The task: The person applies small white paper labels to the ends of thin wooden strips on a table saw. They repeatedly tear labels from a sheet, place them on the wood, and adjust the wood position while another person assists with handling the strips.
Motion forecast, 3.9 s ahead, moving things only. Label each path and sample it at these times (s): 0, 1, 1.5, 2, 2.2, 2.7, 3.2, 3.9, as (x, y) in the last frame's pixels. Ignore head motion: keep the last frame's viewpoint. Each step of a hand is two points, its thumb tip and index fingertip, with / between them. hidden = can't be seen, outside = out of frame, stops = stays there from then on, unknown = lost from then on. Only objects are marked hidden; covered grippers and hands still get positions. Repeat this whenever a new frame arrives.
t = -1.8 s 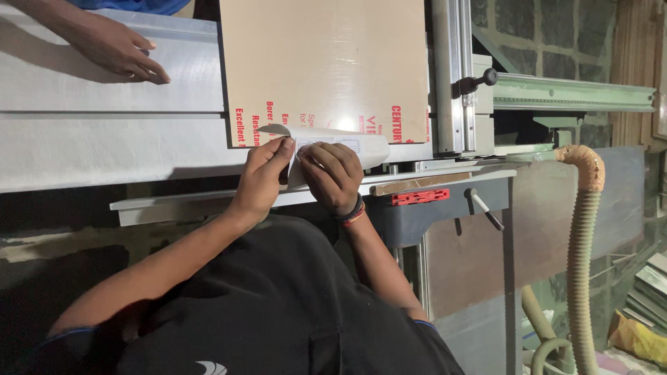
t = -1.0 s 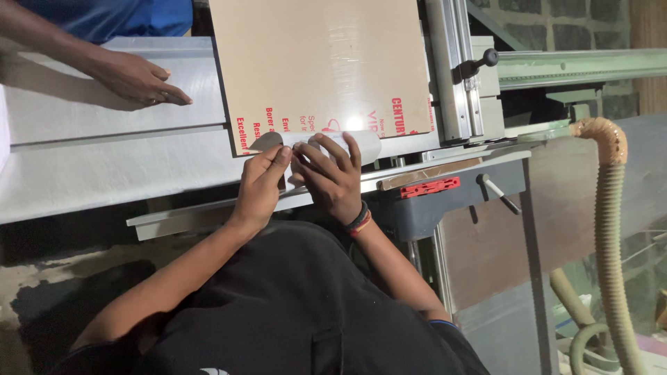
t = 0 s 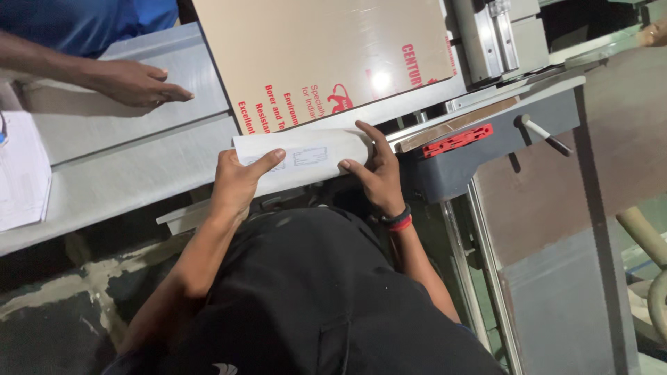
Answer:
white label sheet: (304, 158) (287, 184) (283, 183) (295, 176) (327, 202) (341, 178) (345, 190) (328, 194)
left hand: (283, 154)/(281, 145) (292, 176)/(293, 171) (292, 178)/(292, 169) (293, 191)/(286, 192) (300, 226)/(301, 218) (323, 185)/(324, 172) (333, 186)/(332, 179) (338, 183)/(346, 177)
right hand: (343, 163)/(358, 123) (296, 170)/(294, 158) (299, 183)/(293, 156) (328, 182)/(330, 158) (403, 191)/(405, 182) (418, 211)/(412, 208) (427, 222)/(419, 205) (398, 216)/(380, 215)

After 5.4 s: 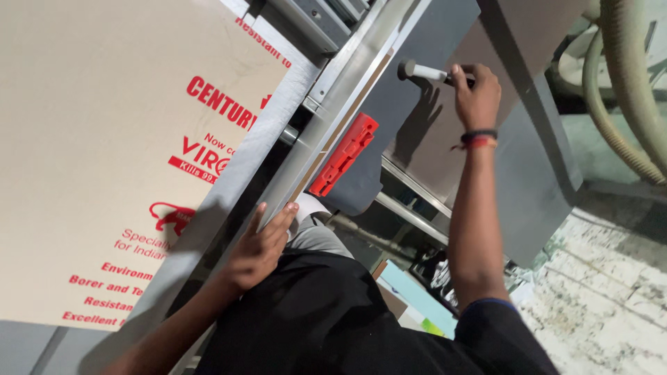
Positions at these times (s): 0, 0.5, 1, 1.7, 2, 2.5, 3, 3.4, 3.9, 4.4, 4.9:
white label sheet: (305, 210) (306, 215) (304, 220) (302, 227) (309, 229) (309, 252) (309, 240) (309, 234) (308, 235) (315, 230) (313, 239)
grey saw rip fence with lever handle: (380, 125) (383, 126) (382, 125) (383, 132) (386, 133) (391, 143) (388, 145) (387, 143) (386, 144) (389, 142) (390, 153)
left hand: (281, 238)/(286, 226) (279, 250)/(282, 243) (273, 253)/(282, 239) (272, 260)/(281, 236) (272, 255)/(287, 232) (277, 264)/(284, 255) (276, 262)/(281, 247) (273, 263)/(281, 246) (275, 265)/(278, 248) (281, 257)/(288, 238) (277, 253)/(285, 241)
right hand: (455, 66)/(460, 71) (461, 62)/(461, 83) (459, 62)/(461, 83) (471, 73)/(463, 95) (472, 76)/(463, 96) (472, 75)/(473, 100) (472, 86)/(465, 104) (473, 86)/(465, 104) (472, 84)/(463, 104) (472, 82)/(464, 102) (477, 89)/(474, 112)

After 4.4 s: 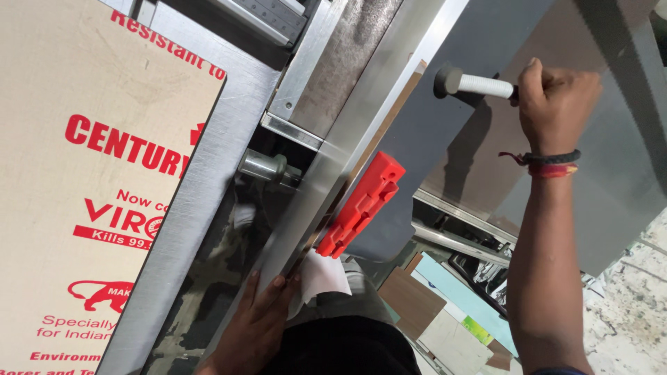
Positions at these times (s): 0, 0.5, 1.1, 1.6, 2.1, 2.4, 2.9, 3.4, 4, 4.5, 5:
white label sheet: (322, 278) (320, 287) (324, 286) (322, 283) (326, 281) (329, 283) (288, 271) (302, 269) (279, 279) (253, 313) (245, 312)
grey saw rip fence with lever handle: (413, 156) (417, 168) (421, 169) (420, 165) (420, 161) (423, 160) (431, 173) stops
left hand: (281, 318)/(289, 292) (277, 310)/(286, 293) (285, 311)/(290, 294) (280, 310)/(288, 293) (285, 308)/(292, 291) (286, 312)/(294, 298) (237, 268)/(252, 259) (248, 265)/(262, 256) (236, 280)/(252, 275) (214, 313)/(223, 315) (214, 312)/(223, 308)
right hand: (537, 66)/(522, 95) (547, 81)/(539, 114) (543, 84)/(533, 109) (533, 72)/(527, 102) (529, 75)/(518, 97) (524, 69)/(516, 92) (514, 133)/(537, 114) (460, 229)/(453, 224) (368, 241)/(353, 242) (349, 195)/(341, 186) (362, 179)/(352, 173)

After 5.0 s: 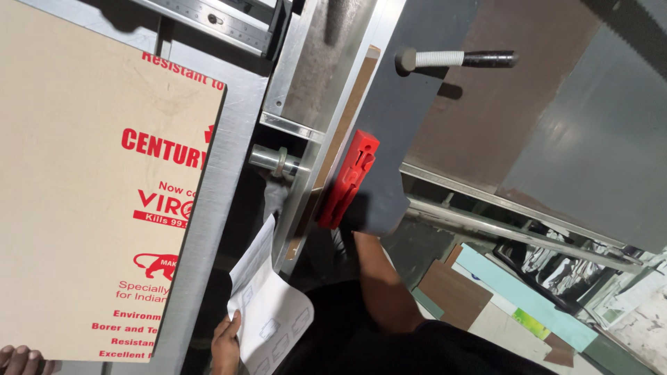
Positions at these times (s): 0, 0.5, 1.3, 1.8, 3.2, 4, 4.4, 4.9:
white label sheet: (266, 307) (274, 303) (291, 282) (340, 284) (340, 277) (413, 230) (432, 220) (432, 209)
left hand: (237, 307)/(246, 305) (241, 312)/(247, 299) (282, 314)/(288, 300) (315, 359)/(323, 330) (270, 329)/(274, 299) (218, 203)/(213, 172) (221, 225)/(218, 206) (221, 248)/(224, 217)
right hand: (364, 171)/(355, 167) (377, 174)/(366, 172) (388, 214)/(373, 200) (408, 263)/(392, 235) (388, 272)/(382, 253) (436, 270)/(437, 244) (458, 263)/(454, 235) (459, 250)/(458, 219)

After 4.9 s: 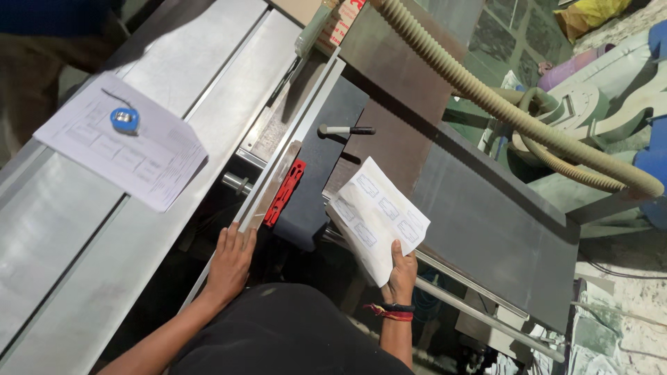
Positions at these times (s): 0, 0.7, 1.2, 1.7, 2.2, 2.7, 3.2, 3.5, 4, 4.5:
white label sheet: (377, 219) (360, 183) (350, 187) (346, 190) (344, 188) (343, 190) (338, 191) stops
left hand: (242, 256)/(252, 225) (289, 202)/(283, 172) (310, 213)/(311, 208) (304, 190)/(302, 212) (314, 224)/(306, 206) (312, 225)/(306, 210) (308, 226)/(301, 214) (308, 222)/(301, 209) (298, 212)/(299, 210) (290, 209)/(292, 209)
right hand: (397, 240)/(395, 228) (391, 212)/(383, 200) (388, 206)/(384, 195) (384, 205)/(379, 194) (382, 200)/(378, 191) (381, 205)/(377, 196) (378, 206)/(373, 198) (376, 202)/(370, 195) (386, 193)/(376, 185) (384, 194)/(371, 189)

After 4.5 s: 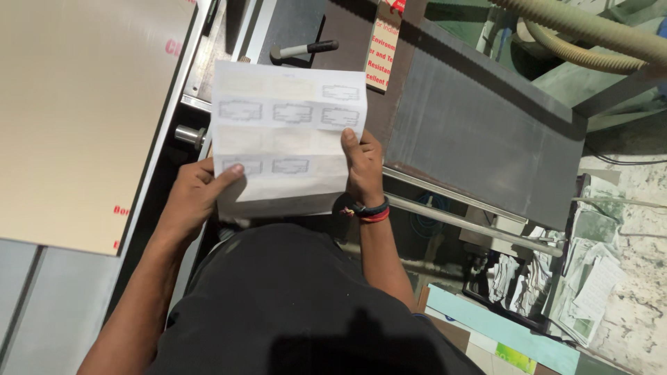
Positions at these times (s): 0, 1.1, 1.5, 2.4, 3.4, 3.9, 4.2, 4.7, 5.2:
white label sheet: (289, 139) (206, 177) (207, 181) (344, 168) (261, 146) (256, 161) (257, 165) (255, 176) (262, 179)
thin wooden strip with red print: (390, 16) (374, 10) (350, 54) (333, 27) stops
left hand: (239, 169)/(245, 166) (168, 199)/(175, 192) (171, 204)/(177, 199) (211, 221)/(203, 202) (224, 193)/(233, 169) (196, 211)/(231, 174) (197, 211)/(238, 160) (219, 235)/(232, 188) (229, 239)/(244, 201)
right hand: (349, 131)/(335, 126) (358, 89)/(378, 80) (338, 143)/(354, 131) (382, 151)/(380, 147) (326, 160)/(340, 114) (308, 175)/(317, 128) (295, 182)/(301, 139) (300, 187)/(301, 165) (302, 184)/(303, 173)

